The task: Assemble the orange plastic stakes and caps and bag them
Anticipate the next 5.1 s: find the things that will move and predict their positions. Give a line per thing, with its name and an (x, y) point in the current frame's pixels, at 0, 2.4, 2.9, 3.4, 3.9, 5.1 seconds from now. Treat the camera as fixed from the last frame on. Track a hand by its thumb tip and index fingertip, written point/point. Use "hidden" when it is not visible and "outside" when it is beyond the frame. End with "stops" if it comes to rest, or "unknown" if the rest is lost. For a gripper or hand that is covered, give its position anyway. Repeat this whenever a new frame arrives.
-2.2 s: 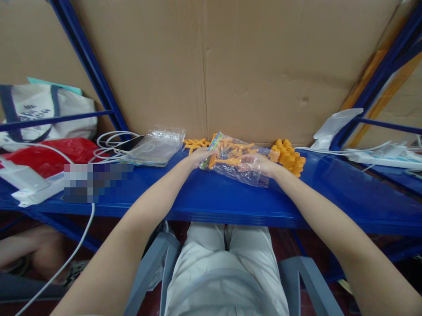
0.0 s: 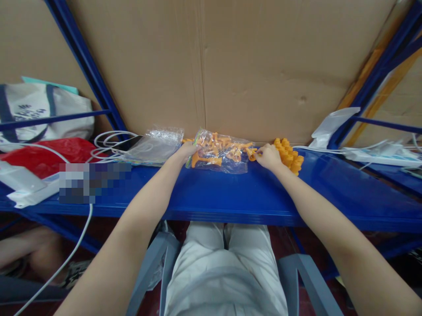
clear plastic bag with colorful header: hidden (220, 155) (227, 159) (234, 164) (233, 165) (215, 164)
orange plastic stake with cap: hidden (210, 162) (219, 166) (229, 171) (229, 173) (207, 169)
orange plastic stake with cap: (253, 154) (244, 150) (233, 153) (231, 150) (228, 153) (212, 157)
right hand: (255, 152)/(255, 155) (250, 147)/(254, 146) (241, 153)/(243, 150) (241, 150)/(240, 149) (236, 153)/(233, 153) (256, 159)/(257, 156)

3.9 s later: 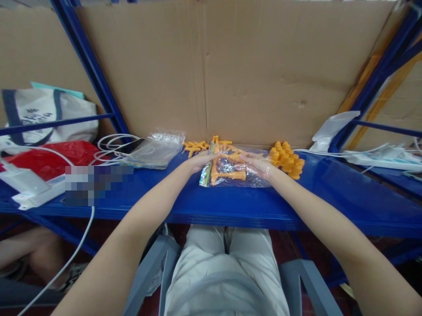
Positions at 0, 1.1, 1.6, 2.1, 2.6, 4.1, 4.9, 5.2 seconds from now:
clear plastic bag with colorful header: (233, 168) (216, 167) (213, 167) (215, 168) (215, 169) (222, 173) stops
orange plastic stake with cap: (229, 176) (208, 171) (204, 171) (206, 172) (207, 172) (211, 177) (213, 179) (214, 180)
orange plastic stake with cap: (229, 156) (213, 160) (210, 160) (211, 161) (212, 161) (219, 166) (221, 169) (221, 169)
orange plastic stake with cap: hidden (258, 157) (256, 166) (252, 166) (247, 163) (240, 163) (237, 163) (236, 164)
left hand: (223, 155)/(225, 155) (205, 158)/(202, 159) (204, 157)/(201, 159) (205, 159)/(201, 160) (208, 160)/(200, 161) (220, 155)/(220, 159) (225, 157)/(226, 159) (223, 159)/(225, 161)
right hand: (237, 156)/(234, 156) (257, 161)/(258, 159) (259, 158)/(252, 158) (261, 163)/(255, 164) (256, 160)/(249, 160) (251, 163)/(244, 162) (246, 164)/(243, 167) (244, 166)/(238, 166)

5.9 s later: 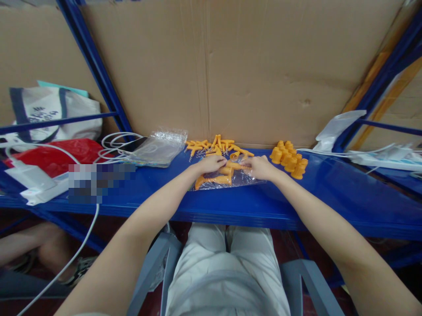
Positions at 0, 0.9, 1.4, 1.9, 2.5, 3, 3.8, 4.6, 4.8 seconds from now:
orange plastic stake with cap: (236, 166) (227, 162) (221, 163) (220, 163) (218, 163) hidden hidden hidden hidden
left hand: (226, 161)/(225, 168) (228, 160)/(231, 162) (211, 157)/(207, 156) (211, 158)/(208, 165) (210, 156)/(208, 164) (219, 159)/(212, 166) (223, 161)/(214, 165) (225, 160)/(216, 167) (225, 162)/(216, 168)
right hand: (245, 169)/(240, 171) (238, 170)/(229, 168) (237, 176)/(227, 165) (242, 168)/(236, 164) (235, 168)/(232, 165) (237, 168)/(232, 166) (232, 177)/(226, 175) (231, 180)/(225, 178) (230, 181)/(224, 178)

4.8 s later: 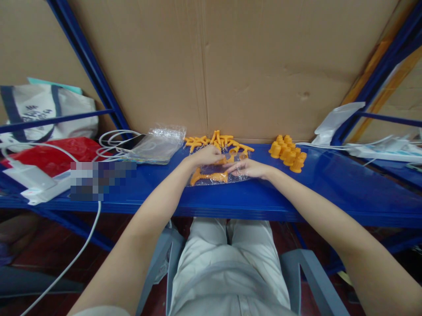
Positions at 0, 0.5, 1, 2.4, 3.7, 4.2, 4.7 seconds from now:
orange plastic stake with cap: (211, 177) (212, 176) (212, 175) (212, 172) (217, 172) stops
orange plastic stake with cap: hidden hidden (245, 155) (253, 144) (239, 158) (228, 161) (226, 160)
left hand: (224, 158)/(216, 164) (219, 167)/(219, 169) (221, 167)/(219, 169) (223, 163)/(217, 167) (214, 158)/(206, 169) (214, 154)/(207, 167) (214, 154)/(206, 167)
right hand: (229, 176)/(223, 174) (231, 174)/(222, 167) (250, 153)/(243, 155) (257, 149)/(251, 144) (244, 162)/(242, 165) (238, 165)/(235, 163) (240, 162)/(237, 160)

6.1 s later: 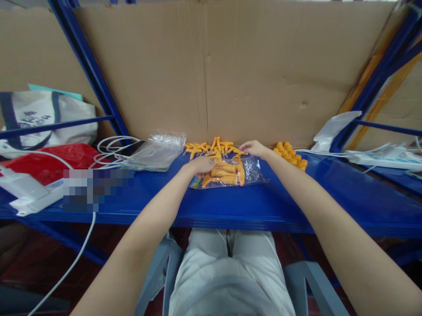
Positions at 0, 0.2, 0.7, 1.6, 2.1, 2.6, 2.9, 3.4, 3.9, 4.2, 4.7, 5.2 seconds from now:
clear plastic bag with colorful header: (228, 172) (229, 173) (229, 173) (229, 172) (230, 171) (233, 170) (234, 169) (236, 168) (236, 170) (237, 170) (236, 171) (233, 170)
orange plastic stake with cap: (222, 180) (222, 180) (222, 180) (221, 180) (223, 178) (227, 177) (228, 176) (230, 175) (229, 177) (228, 177) (227, 177) hidden
orange plastic stake with cap: (241, 152) (240, 152) (246, 155) (270, 169) (253, 163) (244, 167) (242, 165) (240, 164) hidden hidden hidden hidden
left hand: (216, 162)/(207, 176) (215, 163)/(208, 176) (216, 162)/(210, 173) (216, 162)/(210, 174) (218, 161)/(212, 173) (218, 159)/(216, 169) (220, 156)/(218, 165) (221, 156)/(219, 164) (227, 155)/(223, 155) (233, 163)/(234, 162) (232, 160)/(232, 162) (219, 155)/(214, 165)
right hand: (243, 154)/(237, 151) (243, 158)/(235, 154) (251, 159)/(247, 156) (281, 168)/(272, 171) (258, 169)/(250, 167) (249, 170)/(250, 172) (245, 167)/(244, 165) (247, 165)/(247, 164) (249, 168)/(247, 167) (249, 169)/(247, 167) (246, 171)/(245, 168) (244, 171)/(243, 169)

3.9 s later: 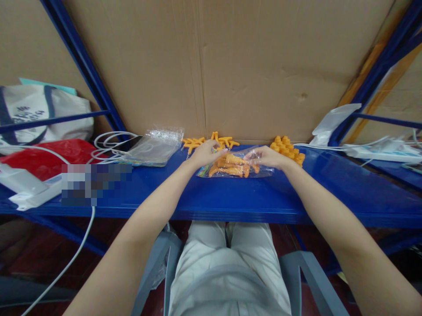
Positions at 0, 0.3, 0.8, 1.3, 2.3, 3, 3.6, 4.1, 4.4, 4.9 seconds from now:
left hand: (225, 150)/(220, 149) (230, 157)/(232, 156) (230, 155)/(229, 156) (216, 150)/(212, 160) (225, 159)/(214, 170) (226, 160)/(213, 168) (226, 155)/(215, 167) (218, 156)/(209, 167) (217, 152)/(217, 153) (224, 156)/(221, 161)
right hand: (246, 163)/(244, 162) (246, 163)/(244, 161) (243, 165)/(243, 163) (241, 165)/(240, 163) (245, 160)/(242, 157) (240, 163)/(252, 168) (245, 170)/(251, 172) (250, 148)/(254, 163) (247, 162)/(252, 165) (256, 152)/(259, 154)

